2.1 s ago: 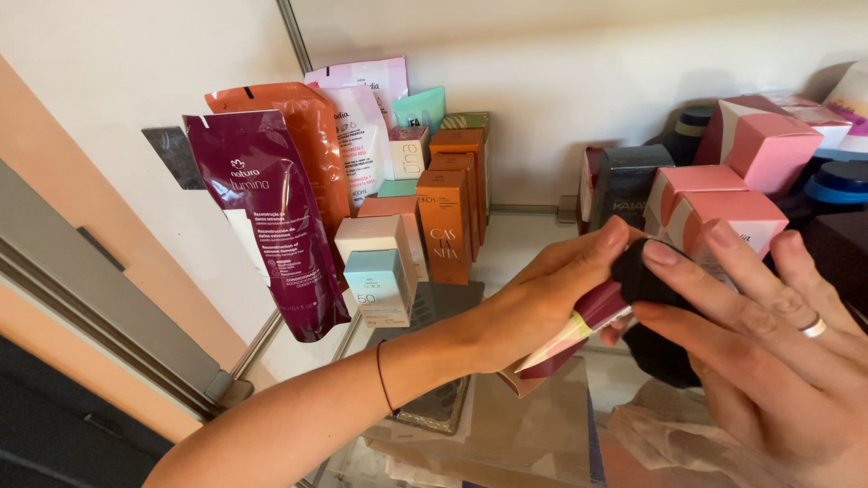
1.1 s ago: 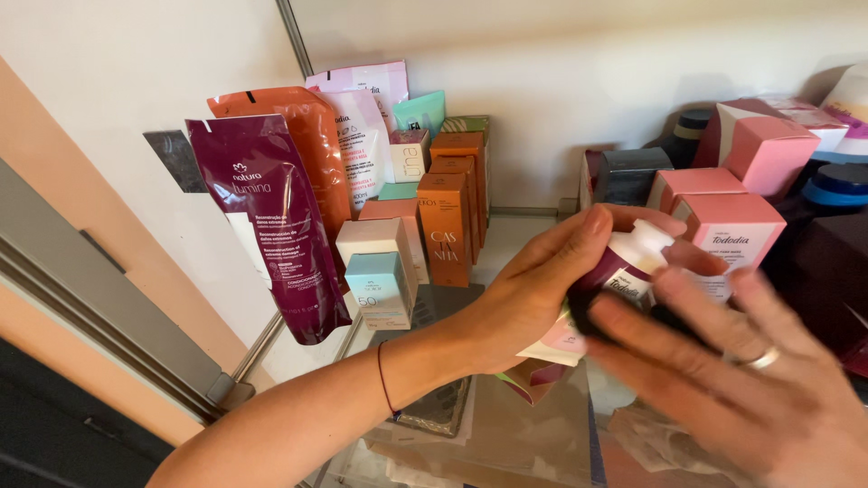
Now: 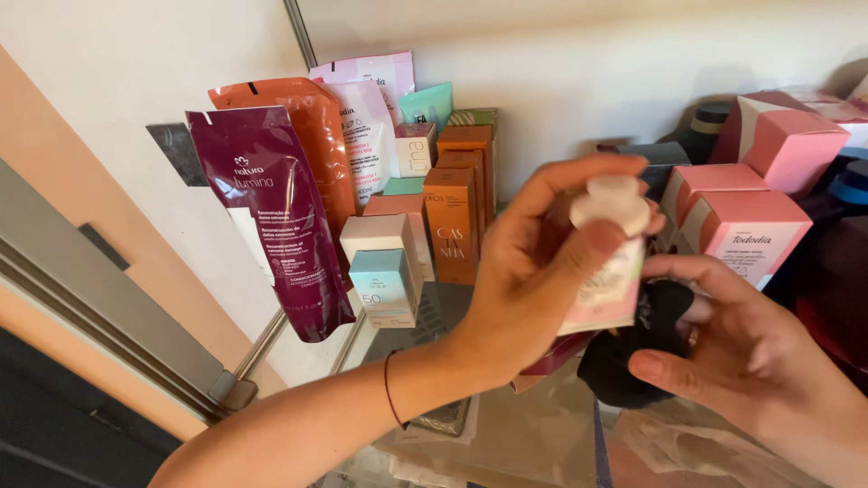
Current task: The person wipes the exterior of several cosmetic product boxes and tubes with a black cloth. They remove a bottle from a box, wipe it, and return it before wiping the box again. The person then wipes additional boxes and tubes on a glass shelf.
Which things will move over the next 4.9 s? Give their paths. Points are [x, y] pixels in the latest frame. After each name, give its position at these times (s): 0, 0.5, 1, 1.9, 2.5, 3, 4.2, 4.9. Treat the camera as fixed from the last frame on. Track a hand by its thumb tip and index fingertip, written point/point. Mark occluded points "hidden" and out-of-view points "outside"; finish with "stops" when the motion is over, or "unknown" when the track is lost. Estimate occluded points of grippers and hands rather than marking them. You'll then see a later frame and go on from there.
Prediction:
black cloth: [637, 346] [680, 391] [777, 285] [746, 304] [717, 331] [697, 385] [725, 359] [699, 384]
purple and white Tododia cream tube: [605, 260] [683, 259] [673, 261] [683, 285] [662, 270] [631, 280] [640, 284] [617, 314]
left hand: [615, 241]/[631, 179] [691, 320]/[691, 163] [670, 311]/[693, 197] [695, 315]/[650, 317] [667, 318]/[658, 257] [633, 329]/[651, 276] [590, 301]/[659, 263] [613, 324]/[622, 303]
right hand: [642, 370]/[634, 284] [666, 341]/[641, 350] outside/[859, 191] [744, 276]/[746, 249] [780, 268]/[783, 238] [748, 309]/[760, 279] [692, 429]/[679, 397] [672, 367]/[674, 306]

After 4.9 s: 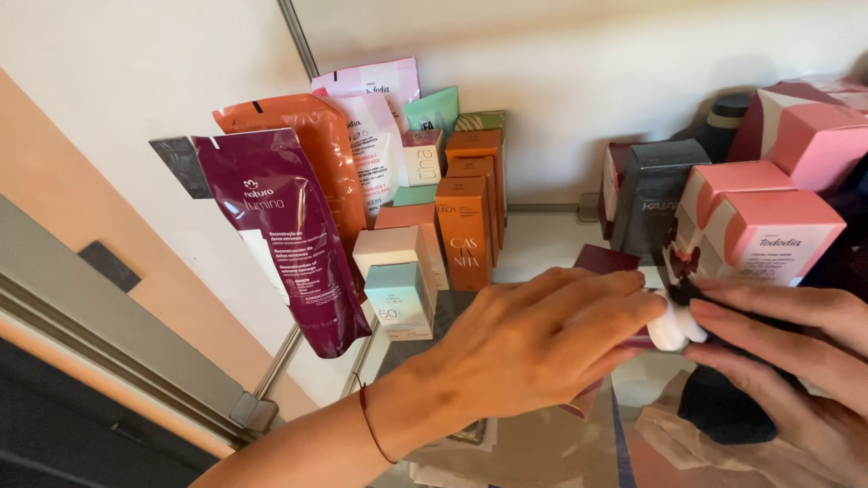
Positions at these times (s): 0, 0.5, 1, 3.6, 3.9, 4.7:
black cloth: [732, 390] [739, 405] [775, 424] stops
purple and white Tododia cream tube: [648, 325] [643, 322] [647, 307] [664, 303] [666, 302] [668, 291]
left hand: [643, 335]/[653, 314] [650, 336]/[674, 321] [635, 314]/[648, 286] [618, 346]/[587, 254] [628, 352]/[594, 256] [626, 341]/[638, 254]
right hand: [703, 374]/[705, 311] [764, 380]/[740, 339] [792, 371]/[773, 306] [756, 374]/[759, 332] [755, 378]/[755, 314] [756, 371]/[760, 300]

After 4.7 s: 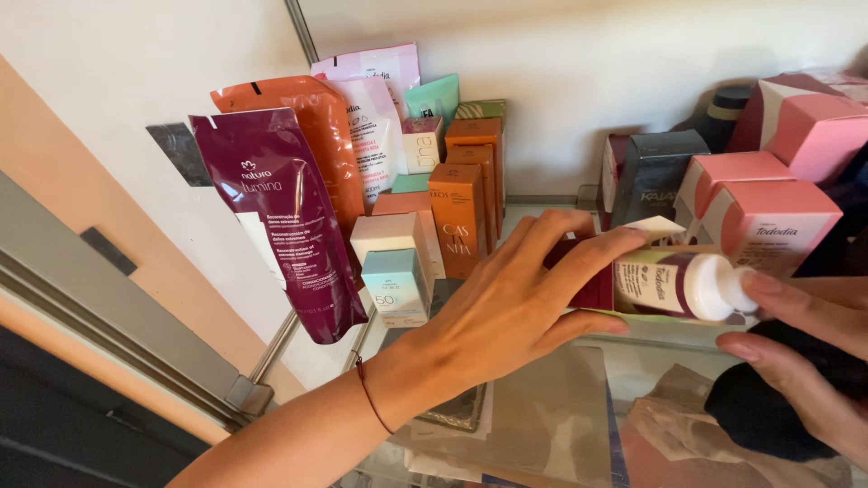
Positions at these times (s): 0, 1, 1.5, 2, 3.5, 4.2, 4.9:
black cloth: [768, 407] [768, 407] [768, 407] [768, 407] [722, 377] [677, 307] [693, 290]
purple and white Tododia cream tube: [665, 283] [664, 324] [655, 317] hidden hidden hidden hidden
purple, green and white Tododia box: [599, 278] [623, 308] [628, 302] [609, 279] [611, 305] [619, 317] [609, 323]
left hand: [623, 331]/[637, 243] [649, 359]/[664, 281] [651, 352]/[651, 285] [645, 325]/[617, 263] [585, 247]/[633, 219] [597, 256]/[649, 232] [612, 279]/[651, 245]
right hand: [750, 362]/[756, 292] [742, 379]/[709, 320] [756, 374]/[704, 333] [712, 352]/[738, 255] [753, 431]/[767, 374] [703, 428]/[633, 347] [739, 314]/[727, 268]

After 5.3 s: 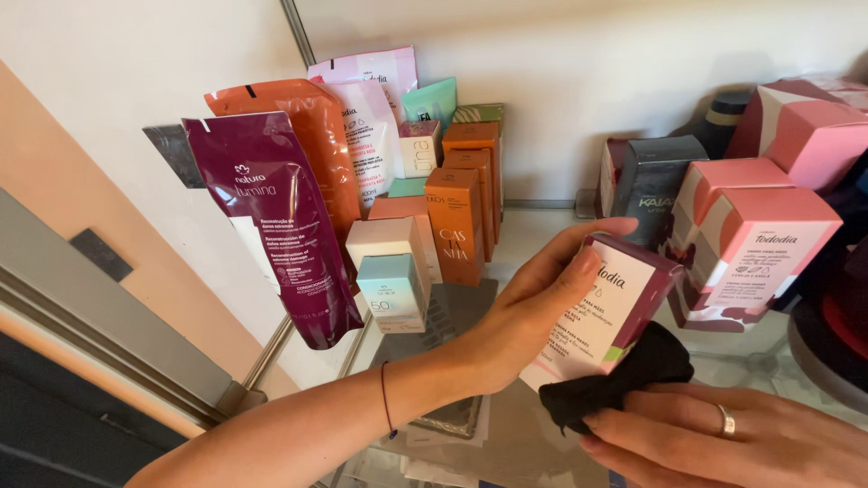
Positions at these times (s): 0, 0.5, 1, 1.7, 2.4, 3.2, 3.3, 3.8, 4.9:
black cloth: [627, 380] [650, 371] [701, 319] [715, 362] [674, 386] [742, 365] [745, 371] [784, 394] [784, 394]
purple, green and white Tododia box: [604, 316] [615, 329] [612, 335] [626, 355] [615, 296] [592, 255] [592, 249] [592, 227] [597, 176]
left hand: [596, 265]/[635, 237] [608, 267]/[658, 241] [636, 332]/[643, 225] [634, 316]/[667, 306] [580, 249]/[591, 248] [612, 258]/[591, 188] [613, 261]/[594, 192] [519, 259]/[584, 186] [561, 208]/[586, 128]
right hand: [641, 487]/[594, 418] [670, 475]/[615, 422] [684, 404]/[683, 344] [710, 354]/[706, 299] outside/[603, 444] [675, 452]/[654, 427] [704, 454]/[670, 430] [782, 487]/[717, 435] [783, 481]/[724, 440]

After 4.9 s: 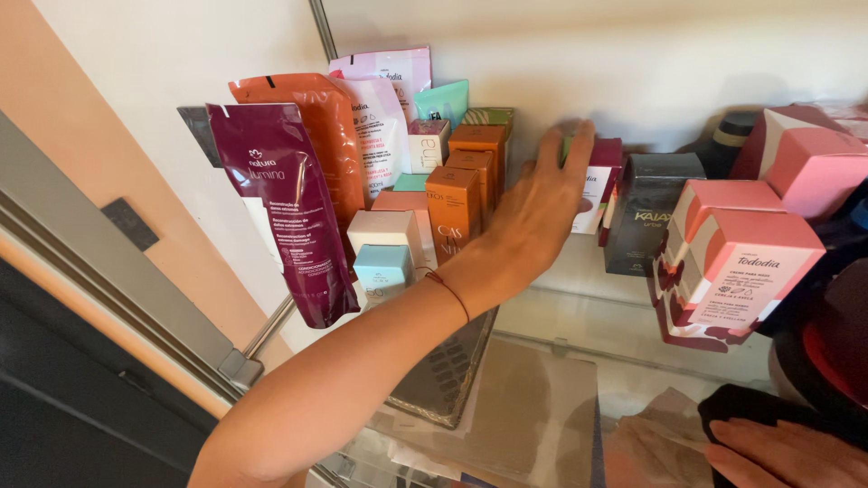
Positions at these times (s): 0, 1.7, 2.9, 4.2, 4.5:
purple, green and white Tododia box: [591, 186] [574, 178] [566, 168] stops
orange Castanha box: [454, 213] [454, 213] hidden [638, 299] [638, 298]
left hand: [562, 215]/[591, 138] [513, 237]/[575, 130] [432, 217]/[470, 225] [642, 360]/[635, 278] [641, 357]/[639, 274]
right hand: outside/[703, 459] outside/[709, 460] outside/[697, 459] [623, 358]/[630, 327] [613, 362]/[637, 307]

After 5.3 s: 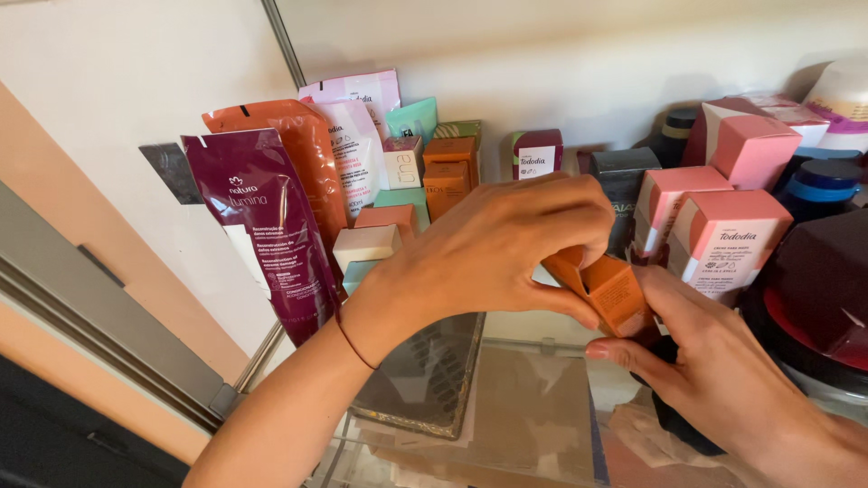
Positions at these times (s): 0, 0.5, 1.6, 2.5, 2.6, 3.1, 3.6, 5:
orange Castanha box: [608, 293] [607, 296] [621, 303] [643, 331] [610, 299] [623, 290] [598, 265] [557, 311]
left hand: [606, 334]/[571, 262] [622, 304]/[596, 240] [624, 334]/[570, 300] [660, 304]/[634, 292] [615, 404]/[652, 250] [590, 309]/[618, 259] [572, 291]/[585, 249] [624, 309]/[655, 289]
right hand: [598, 354]/[613, 314] [605, 337]/[596, 282] [661, 343]/[670, 341] [641, 338]/[637, 331] [645, 347]/[628, 313] [692, 296]/[660, 303] [661, 308]/[650, 275] [718, 282]/[724, 211]

